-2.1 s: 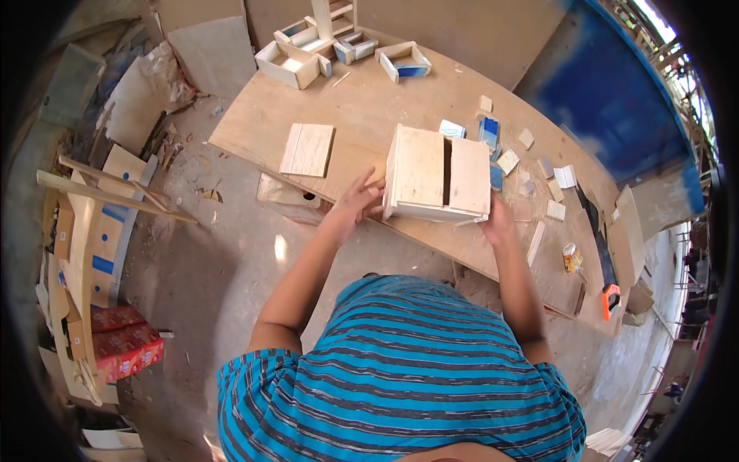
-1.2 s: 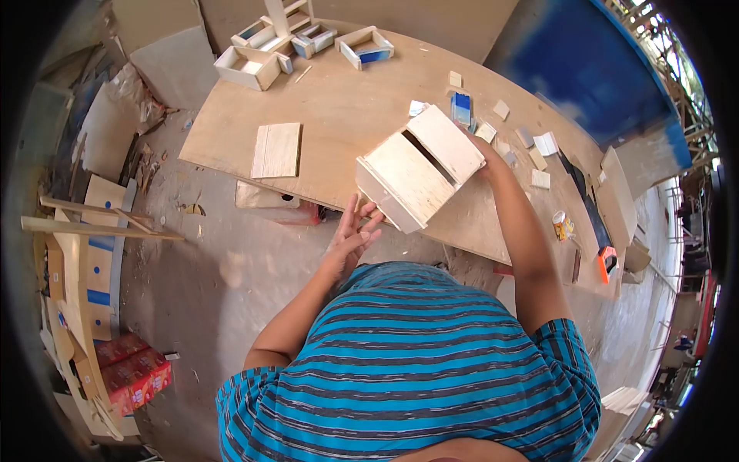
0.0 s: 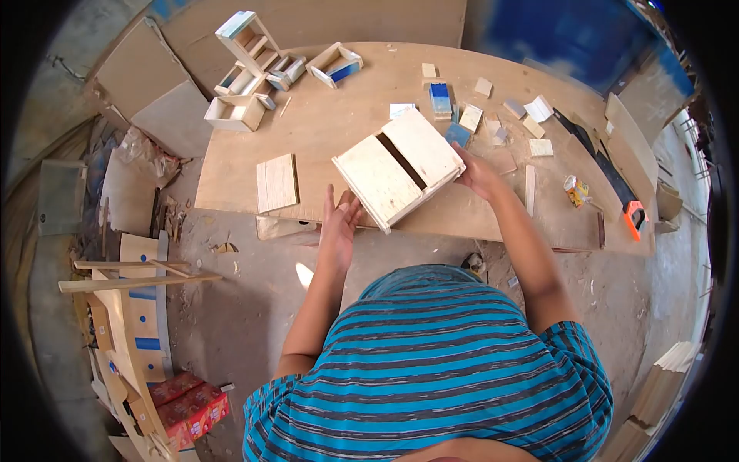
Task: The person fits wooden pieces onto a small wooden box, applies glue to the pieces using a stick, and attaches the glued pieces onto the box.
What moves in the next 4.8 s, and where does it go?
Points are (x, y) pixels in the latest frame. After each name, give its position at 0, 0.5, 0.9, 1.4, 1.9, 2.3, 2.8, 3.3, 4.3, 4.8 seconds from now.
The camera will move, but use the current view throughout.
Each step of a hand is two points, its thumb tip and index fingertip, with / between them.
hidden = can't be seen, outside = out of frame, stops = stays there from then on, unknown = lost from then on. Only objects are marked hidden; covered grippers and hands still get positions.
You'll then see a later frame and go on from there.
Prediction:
small wooden box with a slotted top: (398, 170) (400, 171) (395, 171) (397, 175) (398, 184) (398, 186) (375, 180) (365, 194) (367, 201) (361, 190)
left hand: (342, 204)/(330, 187) (341, 181)/(351, 171) (336, 168)/(354, 161) (343, 169)/(349, 166) (356, 183)/(348, 171) (360, 184)/(346, 176) (309, 141)/(335, 142) (293, 216)/(312, 204) (364, 247)/(377, 231) (319, 234)/(308, 226)
right hand: (453, 142)/(436, 151) (449, 151)/(436, 162) (438, 156)/(432, 169) (448, 154)/(431, 155) (452, 177)/(433, 156) (452, 182)/(435, 154) (448, 203)/(427, 182) (452, 178)/(431, 160) (423, 168)/(412, 158) (421, 177)/(408, 162)

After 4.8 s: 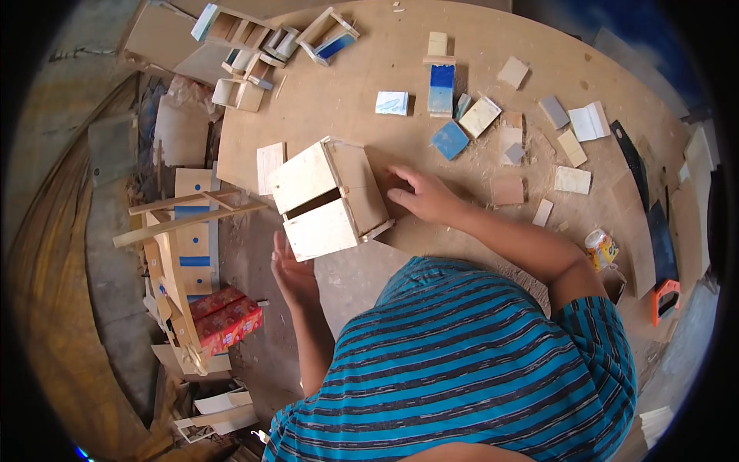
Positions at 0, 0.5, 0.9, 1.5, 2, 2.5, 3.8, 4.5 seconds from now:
left hand: (272, 253)/(279, 230) (318, 226)/(294, 195) unknown
right hand: (391, 195)/(387, 170) (389, 189)/(384, 180) (398, 202)/(388, 192) (379, 187)/(365, 174) (364, 248)/(338, 191) (326, 262)/(286, 216) (314, 259)/(279, 219) (367, 212)/(362, 182)

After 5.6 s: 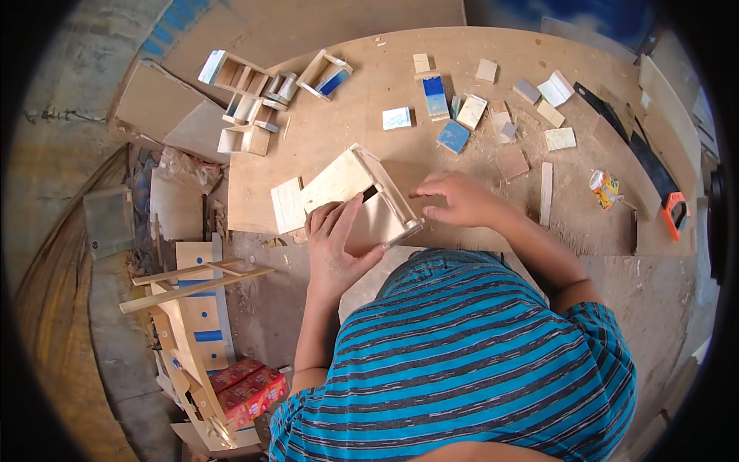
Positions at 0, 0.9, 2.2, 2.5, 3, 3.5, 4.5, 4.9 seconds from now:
small wooden box with a slotted top: (360, 199) (360, 199) (364, 203) (365, 191) (346, 163) (328, 157) stops
left hand: (379, 247)/(357, 196) (375, 257)/(330, 214) (327, 256)/(348, 243) (335, 252)/(361, 238) (324, 254)/(340, 238) (311, 220)/(297, 206) (316, 213)/(301, 196) (317, 216)/(287, 192)
right hand: (428, 214)/(417, 195) (423, 201)/(414, 193) (427, 245)/(418, 235) (431, 235)/(420, 214) (396, 161)/(389, 157) (386, 137)/(376, 135) (390, 149)/(381, 147) (389, 148)/(379, 146)

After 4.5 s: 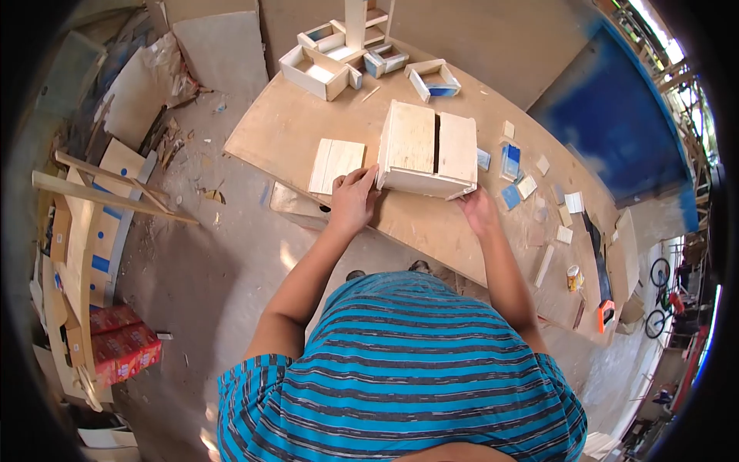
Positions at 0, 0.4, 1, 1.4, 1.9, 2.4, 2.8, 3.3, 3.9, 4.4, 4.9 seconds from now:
small wooden box with a slotted top: (428, 150) (428, 149) (414, 124) (395, 109) stops
left hand: (376, 193)/(375, 167) (376, 197)/(366, 155) (372, 191)/(351, 139) (373, 193)/(348, 140) (372, 193)/(351, 141) (373, 194)/(354, 141) (373, 194)/(354, 141) (372, 194)/(355, 141) (373, 194)/(362, 149) (318, 196)/(274, 176) (327, 207)/(294, 192)
right hand: (475, 179)/(460, 172) (475, 178)/(460, 170) (467, 124)/(448, 120) (458, 104)/(436, 101) (445, 130)/(450, 113) (441, 158)/(449, 120) (442, 156)/(451, 117) (439, 163)/(442, 129) (444, 209)/(451, 191) (484, 275)/(499, 253) (497, 272)/(504, 256)

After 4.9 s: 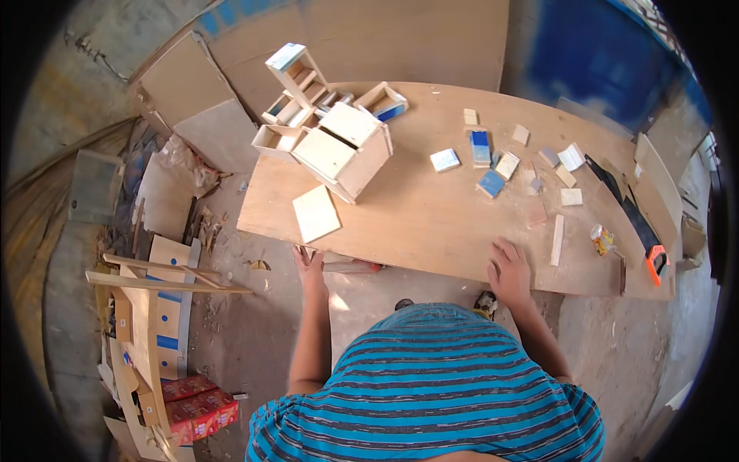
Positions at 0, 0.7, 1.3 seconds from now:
left hand: (319, 252)/(295, 247) (513, 235)/(510, 224) (508, 181)/(507, 176)
right hand: (492, 265)/(494, 247) (617, 232)/(618, 231) (607, 202)/(607, 202)

